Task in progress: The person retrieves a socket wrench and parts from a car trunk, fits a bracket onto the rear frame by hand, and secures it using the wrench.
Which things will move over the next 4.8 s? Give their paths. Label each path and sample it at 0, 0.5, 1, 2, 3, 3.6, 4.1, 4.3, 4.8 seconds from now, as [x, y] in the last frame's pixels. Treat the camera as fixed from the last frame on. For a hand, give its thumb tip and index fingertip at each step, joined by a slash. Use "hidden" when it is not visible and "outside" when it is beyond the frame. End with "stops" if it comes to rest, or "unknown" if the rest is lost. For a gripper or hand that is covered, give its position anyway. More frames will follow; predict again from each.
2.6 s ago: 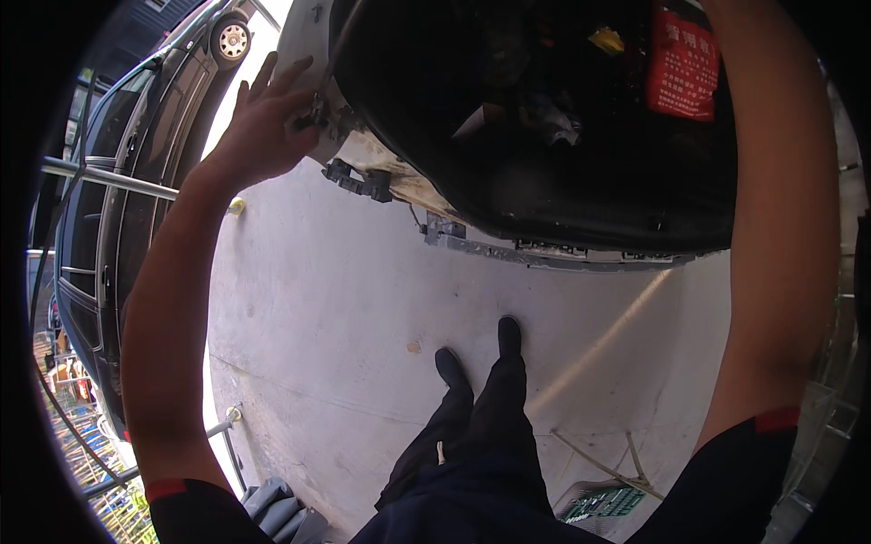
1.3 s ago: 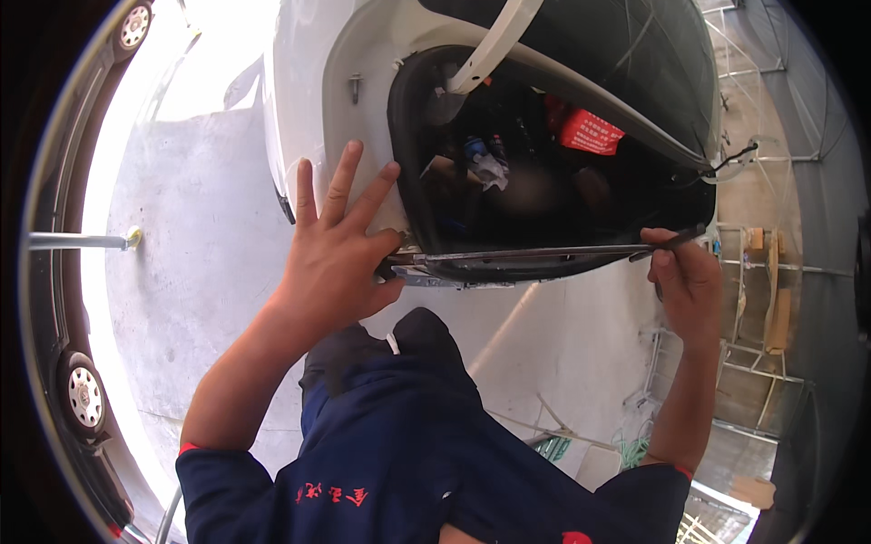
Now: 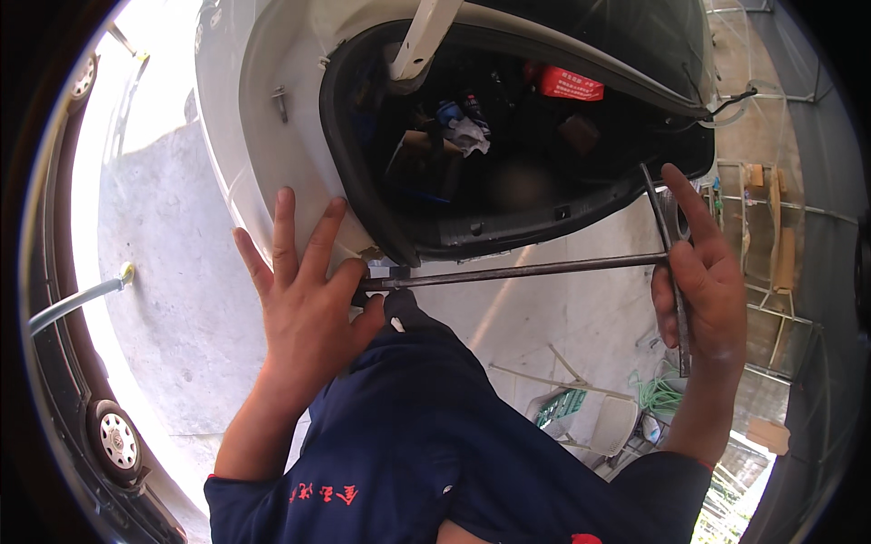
metal T-handle socket wrench: [538, 269] [543, 270] [605, 256] [501, 169] hidden hidden hidden hidden hidden
small black bracket: [361, 290] [358, 290] [361, 288] [325, 304] [349, 294] [354, 287] [356, 275] [359, 278] [364, 279]
left hand: [363, 295]/[353, 286] [359, 292]/[351, 288] [359, 288]/[357, 288] [313, 301]/[322, 290] [342, 285]/[323, 270] [351, 301]/[336, 297] [355, 309]/[355, 291] [358, 321]/[359, 294] [363, 322]/[358, 296]
right hand: [679, 234]/[647, 205] [661, 256]/[643, 252] [716, 238]/[700, 243] [536, 162]/[531, 160] [381, 275]/[363, 276] [386, 283]/[364, 272] [389, 282]/[384, 276] [391, 287]/[375, 274] [400, 287]/[374, 275]

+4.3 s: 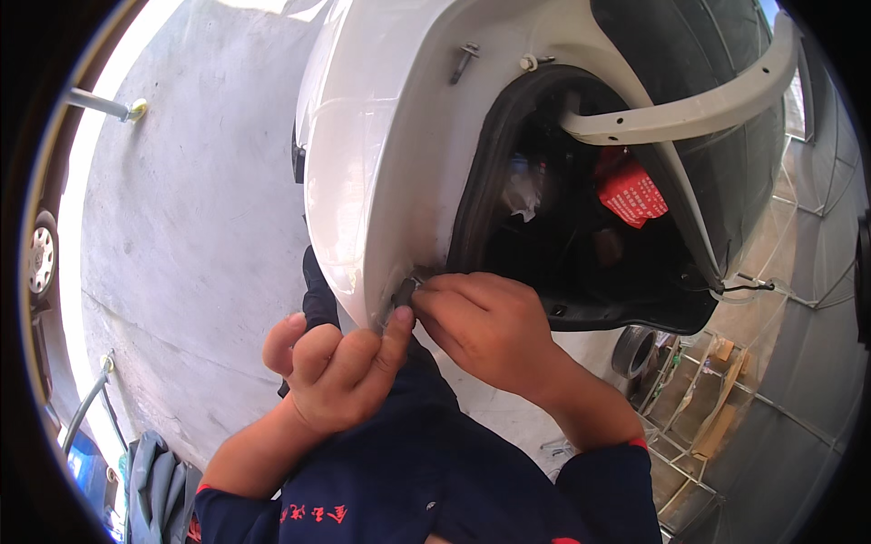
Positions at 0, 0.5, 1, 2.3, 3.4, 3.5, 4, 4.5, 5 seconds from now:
small black bracket: [403, 292] [407, 297] [404, 294] [402, 286] [398, 293] [398, 294] [392, 297] [376, 288] [396, 271]
left hand: [374, 336]/[399, 312] [379, 340]/[398, 314] [378, 331]/[393, 313] [372, 320]/[386, 305] [373, 320]/[384, 299] [374, 319]/[386, 299] [367, 322]/[384, 300] [350, 312]/[364, 285] [376, 310]/[402, 265]
right hand: [428, 319]/[424, 300] [436, 324]/[424, 300] [426, 322]/[424, 295] [416, 293]/[436, 304] [418, 297]/[431, 298] [415, 303]/[428, 294] [411, 301]/[426, 304] [438, 319]/[434, 313] [568, 261]/[575, 255]

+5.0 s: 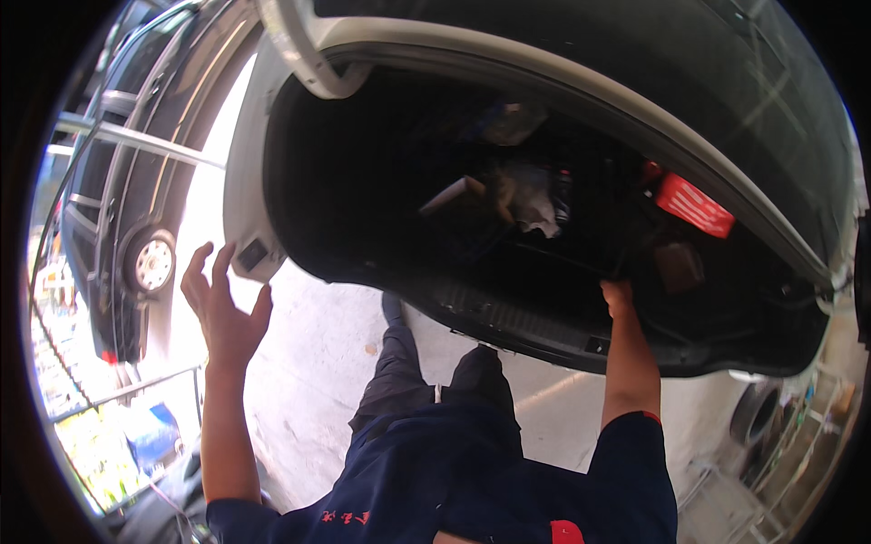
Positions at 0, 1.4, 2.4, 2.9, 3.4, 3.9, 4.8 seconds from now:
metal T-handle socket wrench: [565, 260] [268, 270] [272, 267] [263, 296] [294, 264] [284, 276] [272, 284]
left hand: [256, 289]/[232, 242] [249, 270]/[238, 260] [250, 271]/[239, 260] [255, 271]/[241, 256] stops
right hand: [601, 278]/[612, 272] [311, 260]/[334, 245] [309, 261]/[311, 173] [326, 369]/[317, 256] [352, 280]/[403, 205] [367, 279]/[414, 247] [376, 321]/[350, 272]

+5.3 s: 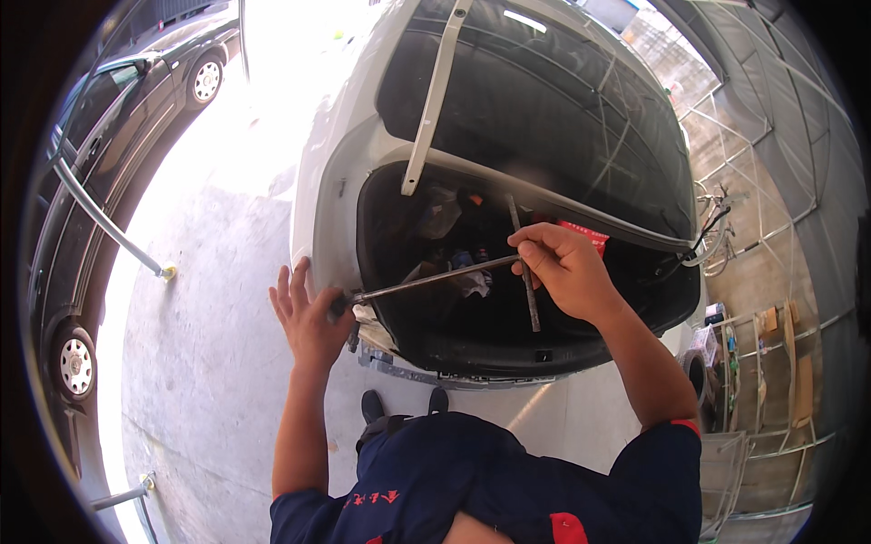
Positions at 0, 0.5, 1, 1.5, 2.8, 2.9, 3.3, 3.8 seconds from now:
right hand: [523, 252]/[512, 231] [518, 252]/[513, 238] [522, 256]/[514, 242] [529, 272]/[514, 242] [517, 252]/[518, 251] [516, 254]/[516, 254] [525, 249]/[522, 230] [522, 270]/[520, 270]

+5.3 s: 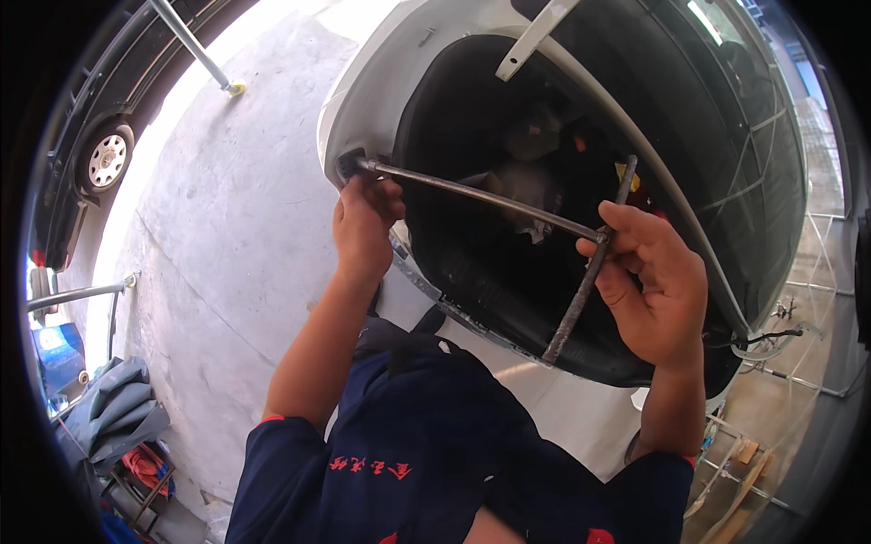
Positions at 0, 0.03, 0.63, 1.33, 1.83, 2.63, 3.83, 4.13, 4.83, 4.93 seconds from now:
metal T-handle socket wrench: [497, 199] [493, 197] [485, 184] [480, 192] [494, 187] [547, 220] [492, 195] [476, 201] [479, 189] [477, 185]
left hand: [359, 178]/[384, 172] [358, 178]/[384, 171] [370, 167]/[394, 169] [371, 170]/[394, 173] [374, 173]/[392, 177] [364, 173]/[371, 152] [313, 190]/[323, 157] [317, 179]/[343, 152] [354, 173]/[354, 153] [353, 173]/[354, 154]
right hand: [605, 254]/[608, 197] [603, 254]/[608, 198] [611, 233]/[617, 217] [615, 219]/[622, 191] [606, 234]/[616, 208] [587, 230]/[599, 207] [605, 257]/[584, 207] [580, 258]/[579, 223] [543, 216]/[602, 231] [544, 207]/[604, 227]

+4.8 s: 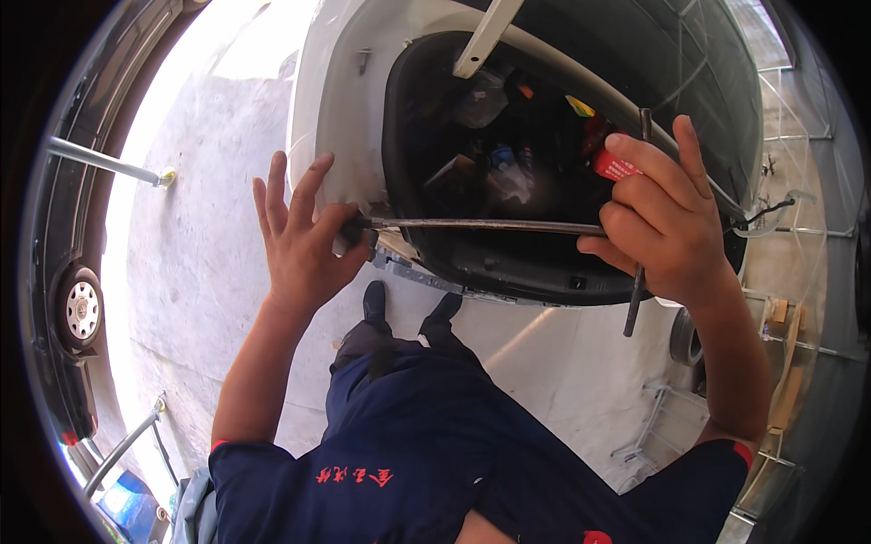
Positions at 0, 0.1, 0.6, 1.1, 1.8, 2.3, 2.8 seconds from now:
metal T-handle socket wrench: [510, 224] [507, 221] [516, 213] [519, 216] [524, 216] [539, 210] [519, 209]
right hand: [581, 234]/[631, 228] [580, 227]/[630, 223] [616, 234]/[604, 195] [636, 224]/[625, 175] [631, 216]/[614, 186] [640, 238]/[617, 202] [574, 216]/[607, 212]

